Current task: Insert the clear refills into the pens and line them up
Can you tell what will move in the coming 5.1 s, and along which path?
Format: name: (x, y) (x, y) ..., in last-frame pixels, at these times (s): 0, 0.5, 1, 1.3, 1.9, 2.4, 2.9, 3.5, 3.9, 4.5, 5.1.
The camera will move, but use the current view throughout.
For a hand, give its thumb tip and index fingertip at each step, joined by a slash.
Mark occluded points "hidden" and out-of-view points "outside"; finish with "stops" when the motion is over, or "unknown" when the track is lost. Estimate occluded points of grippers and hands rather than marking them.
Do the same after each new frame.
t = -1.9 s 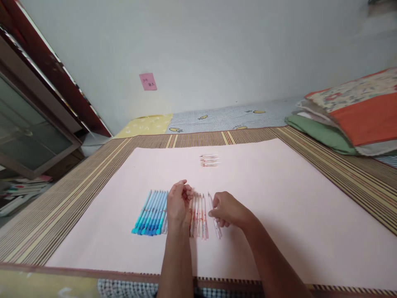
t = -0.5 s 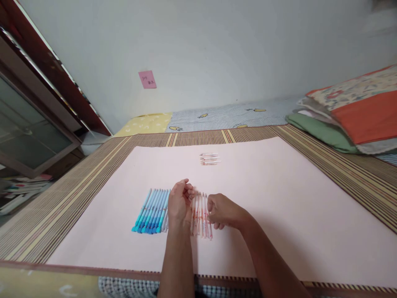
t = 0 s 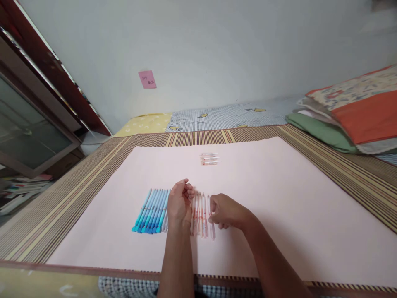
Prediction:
left hand: (187, 180)/(187, 181) (187, 180)/(187, 181) (185, 179)/(185, 180) (194, 188)/(194, 192) (199, 192)/(197, 198) (196, 191)/(201, 198) (197, 192)/(202, 199) (198, 193)/(201, 200) (198, 192)/(202, 200) (198, 193)/(202, 200) (184, 182)/(187, 185)
right hand: (213, 222)/(213, 212) (212, 217)/(210, 209) (213, 218)/(210, 210) (214, 218)/(212, 213) (215, 219)/(212, 214) (211, 217)/(210, 210) (212, 213)/(209, 207) (211, 215)/(211, 209) (212, 243)/(211, 223) (214, 235)/(209, 224) (209, 241)/(207, 222)

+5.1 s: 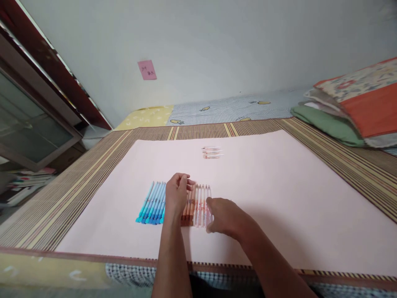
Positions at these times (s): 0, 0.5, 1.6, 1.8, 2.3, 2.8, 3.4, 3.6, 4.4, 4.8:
pink patterned pen barrel: (212, 157) (212, 157) (209, 160) (207, 161) (209, 159) (209, 161) (226, 180) (228, 180) (248, 182) (248, 182)
left hand: (187, 175)/(189, 177) (182, 173)/(183, 174) (183, 169)/(184, 171) (184, 169)/(185, 172) (188, 168)/(190, 172) (189, 169)/(191, 172) (192, 170)/(194, 173) (199, 171)/(200, 175) (216, 176)/(214, 173) (215, 174)/(214, 178)
right hand: (212, 232)/(209, 214) (212, 232)/(210, 215) (214, 160)/(212, 158) (214, 161)/(212, 161) (215, 162)/(211, 159) (212, 162)/(211, 161) (237, 183)/(229, 180) (238, 184)/(233, 183) (232, 175)/(232, 177) (236, 171)/(233, 168)

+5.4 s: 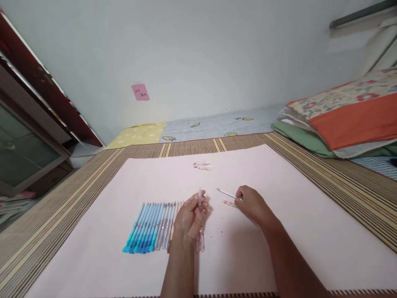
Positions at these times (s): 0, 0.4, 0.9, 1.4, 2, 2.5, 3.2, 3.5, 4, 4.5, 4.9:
pink patterned pen barrel: (230, 204) (230, 204) (230, 204) (230, 204) (230, 204) (230, 204) (231, 204) (229, 200) (242, 182) (242, 177) (243, 176)
clear pen grip section: (200, 198) (205, 200) (211, 203) (213, 204) (216, 211) (217, 212) (211, 207) (210, 206) (212, 204) (218, 206) (219, 206)
thin pen refill: (228, 194) (227, 185) (228, 185) (229, 186) (221, 197) (220, 198) (212, 194) (210, 191) (216, 191) (224, 194) (226, 193)
left hand: (200, 195)/(203, 193) (204, 195)/(206, 194) (215, 200)/(213, 200) (217, 202)/(215, 201) (218, 203)/(221, 204) (220, 204)/(222, 202) (216, 201)/(213, 199) (214, 199)/(213, 195) (217, 199)/(216, 198) (222, 202)/(222, 202) (223, 202)/(223, 203)
right hand: (239, 199)/(237, 199) (240, 176)/(239, 177) (241, 172)/(239, 174) (239, 173)/(239, 176) (223, 183)/(222, 184) (219, 183)/(220, 188) (235, 204)/(235, 202) (233, 202)/(234, 204) (236, 182)/(239, 183) (237, 178)/(235, 177) (237, 176)/(234, 176)

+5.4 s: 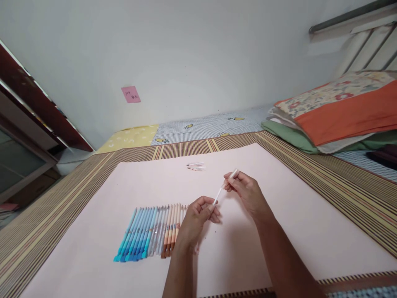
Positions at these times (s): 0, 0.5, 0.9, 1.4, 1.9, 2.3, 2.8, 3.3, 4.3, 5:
pink patterned pen barrel: (231, 177) (226, 180) (219, 185) (212, 184) (207, 185) (209, 183) stops
clear pen grip section: (212, 208) (211, 209) (210, 208) (208, 210) (204, 206) (208, 204) hidden hidden (208, 210) (207, 207)
left hand: (216, 204)/(217, 204) (216, 203)/(217, 203) (214, 202)/(216, 204) (210, 200)/(214, 207) (213, 200)/(203, 206) (216, 199)/(207, 202) (215, 201)/(204, 205) (216, 202)/(204, 204) (209, 200)/(216, 208) (209, 200)/(212, 207)
right hand: (228, 177)/(226, 177) (223, 180)/(221, 180) (214, 189)/(213, 188) (209, 191)/(209, 194) (200, 194)/(210, 196) (203, 190)/(205, 193) (202, 194)/(206, 194) (202, 196)/(209, 197) (209, 189)/(205, 192) (207, 190)/(206, 194)

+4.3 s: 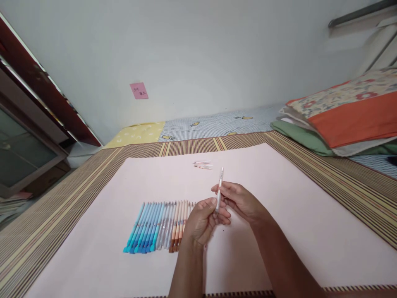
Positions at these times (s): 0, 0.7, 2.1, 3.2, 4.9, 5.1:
pink patterned pen barrel: (221, 180) (220, 179) (228, 183) (233, 188) hidden (209, 228)
clear pen grip section: (217, 208) (216, 205) (225, 210) (227, 213) hidden hidden
left hand: (219, 198)/(225, 206) (219, 197)/(221, 205) (228, 201)/(233, 210) (228, 201)/(235, 211) outside outside
right hand: (219, 187)/(214, 190) (217, 187)/(215, 191) (230, 173)/(223, 167) (229, 174)/(227, 170) unknown

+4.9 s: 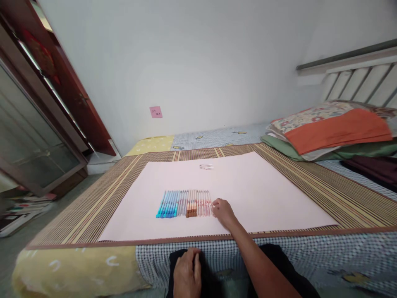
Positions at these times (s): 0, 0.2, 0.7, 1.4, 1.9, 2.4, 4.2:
left hand: (196, 254)/(201, 253) (196, 255)/(201, 254) (194, 255)/(200, 255) (186, 256)/(191, 256) stops

